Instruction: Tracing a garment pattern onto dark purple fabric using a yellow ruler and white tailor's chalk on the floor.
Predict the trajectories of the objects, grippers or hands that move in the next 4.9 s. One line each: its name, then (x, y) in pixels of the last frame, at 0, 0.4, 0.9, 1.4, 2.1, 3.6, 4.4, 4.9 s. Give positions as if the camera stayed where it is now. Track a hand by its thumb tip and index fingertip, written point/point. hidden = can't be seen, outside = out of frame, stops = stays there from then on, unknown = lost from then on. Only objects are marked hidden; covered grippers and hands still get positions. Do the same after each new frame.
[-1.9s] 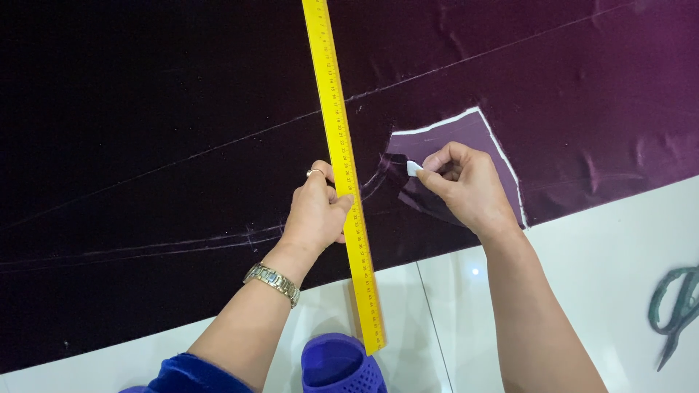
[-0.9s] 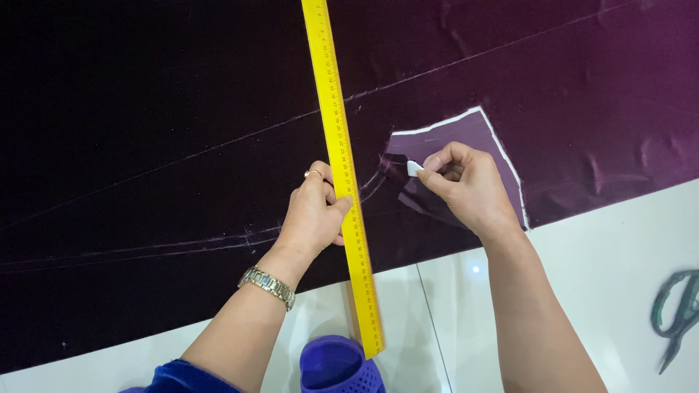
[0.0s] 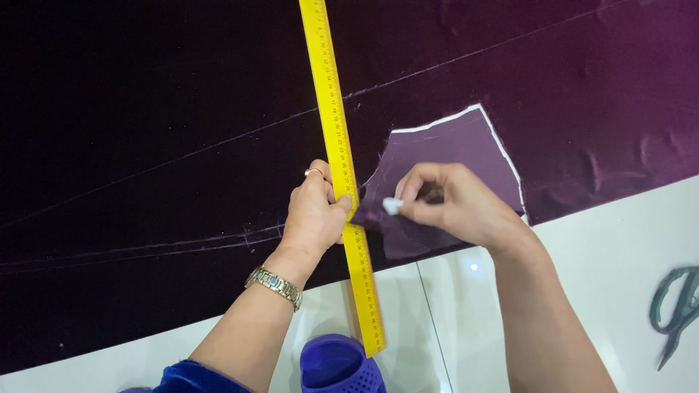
yellow ruler: (341, 164) (342, 166) (343, 168) (343, 168) (343, 167) (344, 169) (118, 172) (170, 158)
white tailor's chalk: (392, 205) (381, 181) (369, 192) (370, 194) (372, 199) (365, 185) (241, 336) (308, 241)
left hand: (350, 201)/(340, 184) (349, 199)/(339, 183) (349, 198)/(339, 184) (351, 196)/(341, 180) (350, 197)/(340, 183) (353, 198)/(342, 182) (159, 204)/(139, 206) (225, 257)/(224, 248)
right hand: (399, 214)/(396, 205) (389, 187)/(390, 176) (382, 200)/(376, 188) (381, 208)/(379, 198) (380, 212)/(379, 203) (372, 192)/(370, 186) (248, 330)/(252, 334) (322, 242)/(320, 235)

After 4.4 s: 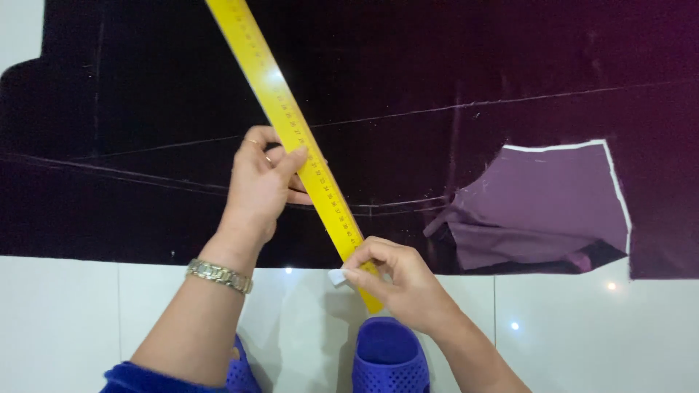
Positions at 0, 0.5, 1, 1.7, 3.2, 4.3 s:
yellow ruler: (286, 115) (316, 116) (349, 130) (355, 131) stops
white tailor's chalk: (337, 276) (407, 217) (453, 206) (444, 208) (421, 242) (410, 208)
left hand: (305, 148)/(290, 146) (332, 211)/(331, 204) (349, 218)/(351, 212) (353, 222)/(354, 215) stops
right hand: (344, 273)/(346, 278) (420, 222)/(419, 215) (463, 212)/(465, 204) (456, 213)/(455, 208) (432, 244)/(426, 244) (419, 211)/(419, 212)

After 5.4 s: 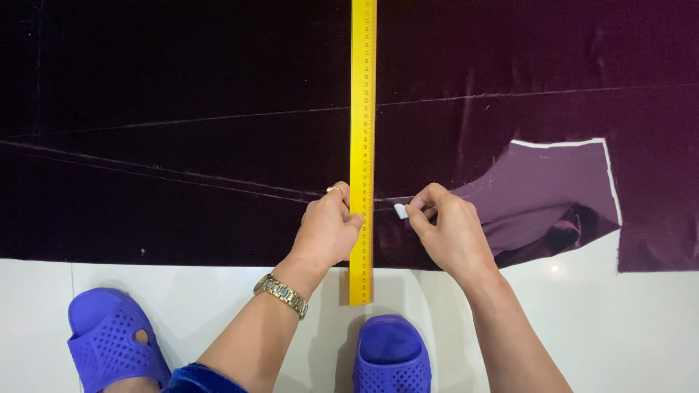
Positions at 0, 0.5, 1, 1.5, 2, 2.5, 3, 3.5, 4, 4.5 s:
yellow ruler: (363, 122) (363, 125) (362, 124) (362, 126) (362, 123) (363, 124) (363, 125) (364, 124) (320, 118) (329, 129)
white tailor's chalk: (401, 211) (391, 222) (394, 224) (386, 208) (384, 206) (382, 204) stops
left hand: (363, 221)/(361, 211) (362, 219)/(359, 209) (363, 222)/(362, 211) (359, 218)/(357, 207) (363, 220)/(361, 211) (364, 218)/(360, 212) (361, 219)/(360, 210) (361, 218)/(360, 210) (320, 207)/(317, 207) (329, 221)/(327, 215)
right hand: (412, 213)/(411, 214) (402, 223)/(400, 224) (401, 231)/(400, 217) (395, 214)/(396, 207) (393, 215)/(394, 210) (394, 216)/(390, 211) (392, 218)/(388, 215) (392, 219)/(386, 213) (397, 217)/(392, 210) (393, 214)/(390, 208)

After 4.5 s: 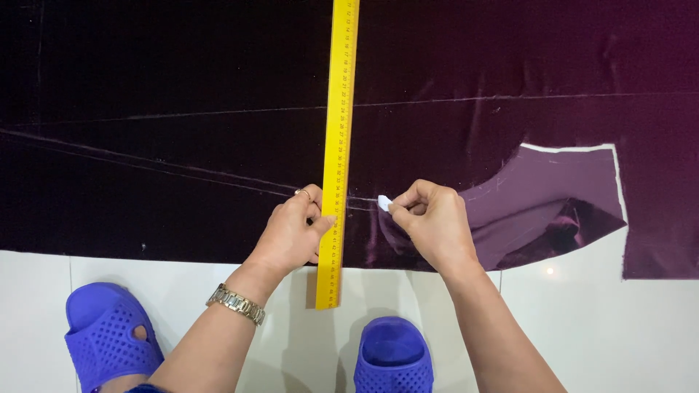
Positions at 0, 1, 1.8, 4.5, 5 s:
yellow ruler: (339, 126) (338, 129) (337, 131) outside outside
white tailor's chalk: (384, 203) (366, 207) (356, 199) hidden hidden
left hand: (334, 219)/(332, 212) (331, 222)/(330, 214) (331, 225)/(332, 216) outside outside
right hand: (400, 214)/(396, 208) (380, 216)/(378, 213) (368, 209)/(367, 207) unknown

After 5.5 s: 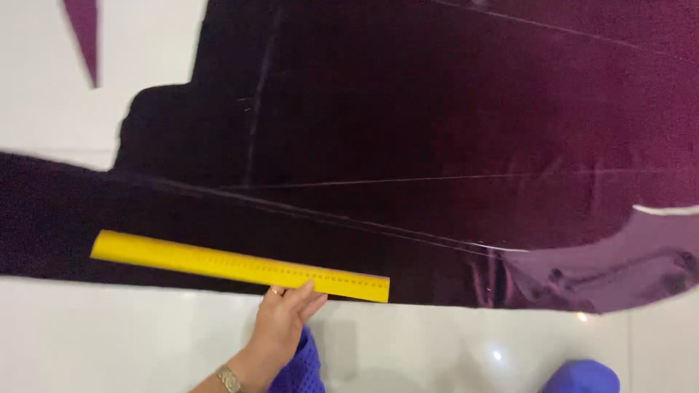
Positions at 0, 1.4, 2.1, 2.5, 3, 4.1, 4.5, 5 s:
yellow ruler: (242, 269) (263, 257) (201, 283) (79, 359) (34, 313) (257, 242) (253, 244) (250, 244)
white tailor's chalk: hidden (510, 266) (346, 244) (286, 166) (317, 168) (375, 256) (373, 262) (372, 261)
left hand: (310, 284)/(302, 285) (333, 267)/(338, 274) (261, 274)/(275, 274) outside outside (166, 191)/(165, 191) (243, 202)/(246, 191) (245, 198)/(249, 193)
right hand: (658, 257)/(652, 238) (536, 274)/(543, 276) (349, 243)/(350, 241) (299, 177)/(301, 170) (324, 179)/(327, 175) (374, 262)/(378, 267) (372, 268)/(377, 273) (370, 268)/(375, 272)

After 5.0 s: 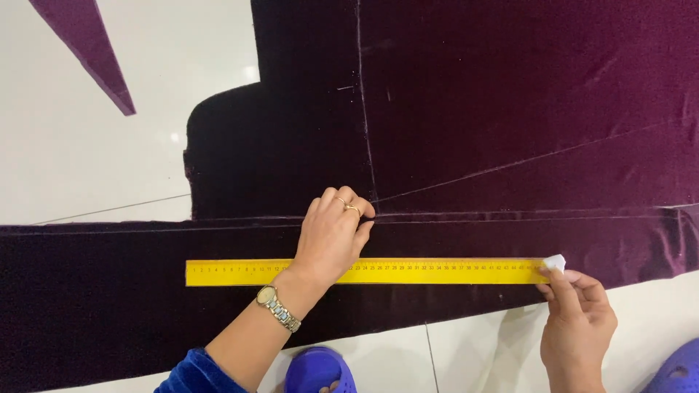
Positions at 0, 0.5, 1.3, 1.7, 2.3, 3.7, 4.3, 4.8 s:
yellow ruler: (369, 271) (368, 270) (376, 274) (380, 275) (392, 275) (177, 250) (181, 245) (184, 246)
white tailor's chalk: (555, 263) (553, 263) (555, 265) (557, 264) (580, 262) (361, 245) (371, 239) (369, 240)
left hand: (370, 222)/(371, 214) (370, 228)/(368, 232) (362, 232)/(365, 234) (310, 244)/(309, 243) (223, 258)/(210, 241) outside outside outside
right hand: (556, 272)/(565, 276) (555, 272)/(562, 275) (554, 271)/(563, 274) (558, 269)/(564, 276) (559, 279)/(573, 269) (361, 251)/(367, 258) (374, 247)/(378, 250) (373, 248)/(379, 251)

